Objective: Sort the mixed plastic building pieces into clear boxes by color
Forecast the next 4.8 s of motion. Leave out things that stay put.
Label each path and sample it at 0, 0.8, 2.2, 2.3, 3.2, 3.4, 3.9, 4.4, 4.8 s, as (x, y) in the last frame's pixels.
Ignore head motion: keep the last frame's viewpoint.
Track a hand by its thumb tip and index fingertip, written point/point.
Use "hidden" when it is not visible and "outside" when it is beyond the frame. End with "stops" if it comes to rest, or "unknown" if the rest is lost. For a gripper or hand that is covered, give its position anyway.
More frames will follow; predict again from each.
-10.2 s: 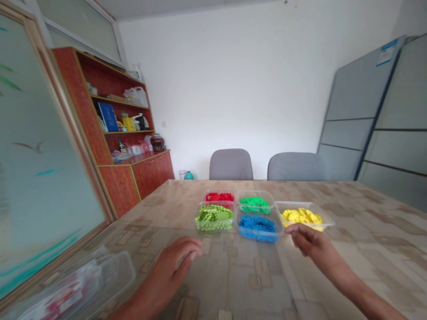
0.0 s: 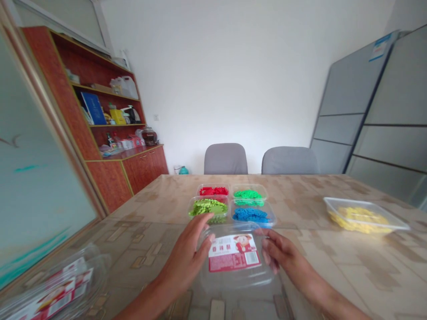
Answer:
clear box of blue pieces: (252, 216) (252, 218) (253, 223) (256, 231) (252, 267) (252, 267) (254, 267) (254, 270) (253, 258)
clear lid with red and white label: (234, 256) (233, 255) (246, 269) (245, 259) (249, 255) (249, 255) (252, 258) (252, 260) (247, 245)
left hand: (211, 234)/(215, 216) (211, 234)/(214, 223) (222, 239)/(225, 232) (219, 235)/(221, 227) (223, 236)/(226, 226) (222, 235)/(223, 223) (230, 237)/(227, 241) (227, 239)/(226, 245) (223, 223)/(225, 227)
right hand: (262, 238)/(250, 234) (272, 212)/(269, 210) (275, 219)/(270, 210) (277, 226)/(272, 214) (270, 233)/(264, 234) (270, 235)/(264, 232) (271, 233)/(266, 238) (264, 229)/(266, 241) (269, 223)/(264, 231)

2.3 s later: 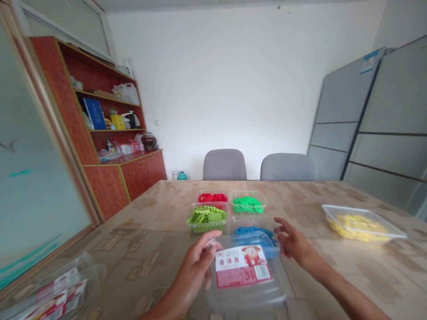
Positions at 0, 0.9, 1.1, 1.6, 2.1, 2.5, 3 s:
clear box of blue pieces: (255, 239) (252, 277) (252, 277) (253, 278) (254, 281) (253, 268) (257, 231)
clear lid with red and white label: (244, 269) (248, 265) (249, 264) (252, 268) (252, 270) (246, 254) (213, 208)
left hand: (219, 244)/(220, 236) (222, 245)/(225, 234) (221, 243)/(222, 231) (230, 246)/(226, 250) (226, 248)/(225, 255) (222, 231)/(224, 235) (196, 201)/(197, 203)
right hand: (277, 234)/(271, 221) (269, 241)/(264, 243) (269, 243)/(263, 240) (270, 241)/(265, 246) (263, 237)/(265, 250) (268, 231)/(264, 239) (267, 210)/(265, 212)

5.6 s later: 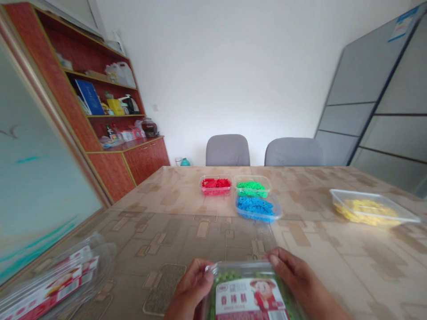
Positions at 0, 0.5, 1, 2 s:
clear box of lime green pieces: (250, 300) (249, 299) (251, 308) (250, 288)
clear lid with red and white label: (250, 296) (249, 292) (249, 299) (246, 278)
left hand: (213, 269)/(214, 273) (214, 258)/(211, 275) (217, 264)/(223, 248) outside/(263, 279)
right hand: (268, 255)/(268, 272) (267, 254)/(262, 262) unknown

